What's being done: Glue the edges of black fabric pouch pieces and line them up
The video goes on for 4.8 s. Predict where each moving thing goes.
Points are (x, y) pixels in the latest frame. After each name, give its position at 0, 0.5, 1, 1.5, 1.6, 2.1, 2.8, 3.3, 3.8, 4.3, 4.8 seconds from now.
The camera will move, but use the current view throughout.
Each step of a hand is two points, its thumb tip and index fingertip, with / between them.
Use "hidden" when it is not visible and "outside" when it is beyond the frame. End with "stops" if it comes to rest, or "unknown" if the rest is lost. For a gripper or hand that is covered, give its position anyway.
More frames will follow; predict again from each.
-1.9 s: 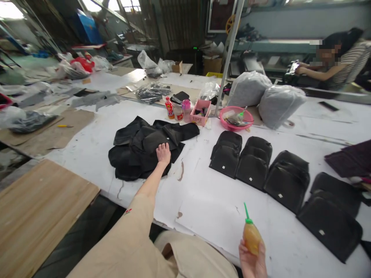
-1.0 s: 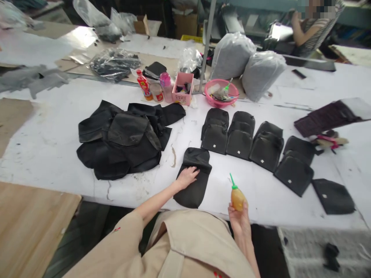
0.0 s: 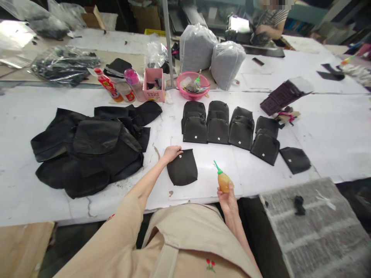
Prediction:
amber glue bottle with green nozzle: (224, 181) (214, 174) (204, 156) (201, 156) (201, 156) (201, 156) (202, 160) (204, 164) (207, 169) (209, 175) (210, 181)
left hand: (183, 153)/(181, 153) (189, 163)/(186, 155) (190, 167)/(187, 154) unknown
right hand: (230, 183)/(226, 182) (215, 173)/(217, 174) (201, 157)/(207, 153) (199, 157)/(202, 152) (199, 157)/(202, 152) (199, 157)/(202, 152) (200, 160)/(203, 155) (202, 165)/(205, 159) (204, 171)/(208, 164) (206, 177)/(210, 170) (208, 182)/(211, 175)

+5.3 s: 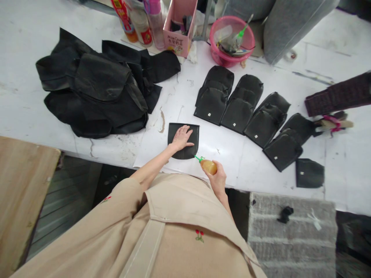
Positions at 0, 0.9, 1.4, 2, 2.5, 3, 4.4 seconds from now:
left hand: (192, 145)/(192, 131) (188, 153)/(192, 138) (191, 152)/(193, 138) (195, 151)/(194, 136) (196, 150)/(195, 136) (194, 151)/(195, 135) (189, 154)/(194, 138)
right hand: (205, 167)/(212, 161) (205, 169)/(212, 162) (210, 171)/(218, 165) (209, 170)/(217, 165) (210, 169)/(218, 165) (208, 170)/(216, 165) (201, 174)/(209, 167)

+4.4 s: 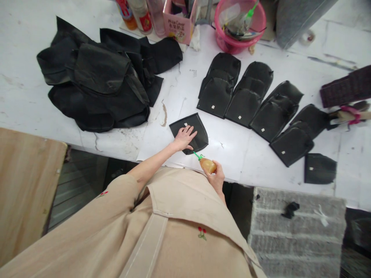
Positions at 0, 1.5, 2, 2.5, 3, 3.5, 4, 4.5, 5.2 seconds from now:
amber glue bottle with green nozzle: (208, 165) (219, 169) (218, 171) (219, 167) (218, 168) (215, 168) (207, 166) (200, 164) (192, 161)
black fabric pouch piece: (190, 134) (193, 133) (195, 134) (196, 136) stops
left hand: (191, 149)/(197, 132) (200, 146)/(198, 129) (202, 147)/(199, 131) (203, 146)/(199, 132) (203, 146)/(199, 132) (203, 147)/(199, 133) (202, 146)/(199, 133) (198, 142)/(197, 132) (181, 136)/(179, 137)
right hand: (204, 168)/(212, 161) (221, 170)/(222, 168) (214, 172)/(222, 169) (214, 169)/(224, 166) (214, 170)/(223, 166) (211, 169)/(220, 166) (204, 168)/(212, 163) (196, 166)/(205, 161) (188, 164)/(195, 156)

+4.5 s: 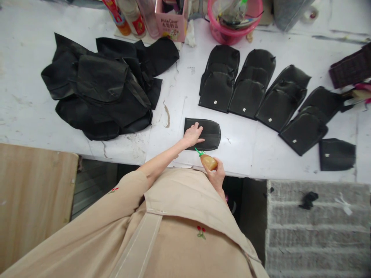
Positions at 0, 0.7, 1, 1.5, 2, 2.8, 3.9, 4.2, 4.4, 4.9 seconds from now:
amber glue bottle with green nozzle: (208, 161) (199, 159) (199, 160) (238, 173) (298, 192) (313, 232) (297, 201) (276, 171) (264, 166) (251, 169)
black fabric pouch piece: (202, 134) (202, 135) (201, 139) (203, 142) (237, 149) (363, 171) (320, 169) stops
left hand: (204, 140)/(201, 130) (186, 136)/(184, 137) (184, 135)/(183, 137) (190, 141)/(188, 137) (237, 148)/(236, 137) (348, 173)/(355, 163) (253, 159)/(253, 160) (191, 127)/(193, 122) (168, 115)/(166, 108) (157, 99)/(158, 102)
right hand: (205, 164)/(213, 158) (196, 163)/(203, 155) (199, 162)/(203, 157) (245, 176)/(240, 172) (307, 197)/(297, 187) (323, 240)/(308, 226) (308, 208)/(296, 200) (285, 175)/(275, 169) (271, 167)/(262, 161) (258, 170)/(252, 164)

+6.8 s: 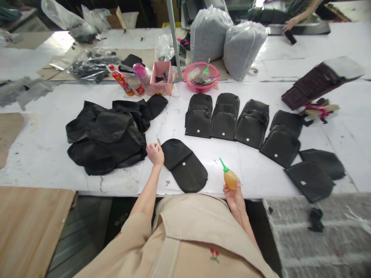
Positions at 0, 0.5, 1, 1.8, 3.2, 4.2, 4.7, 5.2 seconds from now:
amber glue bottle with green nozzle: (231, 179) (230, 179) (236, 181) (228, 170) (219, 158) (222, 166) (223, 173) (224, 178)
black fabric pouch piece: (184, 164) (182, 164) (191, 170) (196, 167) stops
left hand: (159, 146)/(160, 146) (185, 160)/(183, 157) (182, 155)/(182, 157) (204, 169)/(202, 156) (204, 170)/(203, 155) (204, 170)/(203, 155) (204, 170)/(202, 154) (207, 174)/(202, 154)
right hand: (236, 178)/(232, 177) (234, 178)/(230, 178) (243, 181)/(238, 180) (227, 170)/(232, 170) (216, 159)/(220, 153) (219, 167)/(223, 161) (220, 174)/(225, 167) (220, 179)/(226, 172)

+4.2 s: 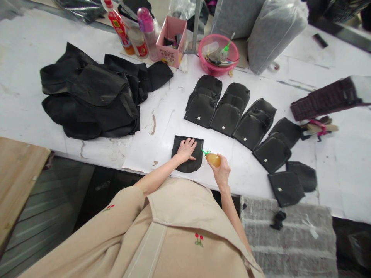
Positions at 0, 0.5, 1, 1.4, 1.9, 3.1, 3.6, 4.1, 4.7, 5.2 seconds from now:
amber glue bottle with green nozzle: (213, 159) (213, 166) (213, 171) (212, 175) (211, 180) (213, 185) stops
right hand: (210, 160)/(216, 155) (210, 166)/(216, 161) (209, 171)/(216, 166) (208, 175)/(215, 170) (208, 180)/(215, 175) (210, 187)/(217, 182) stops

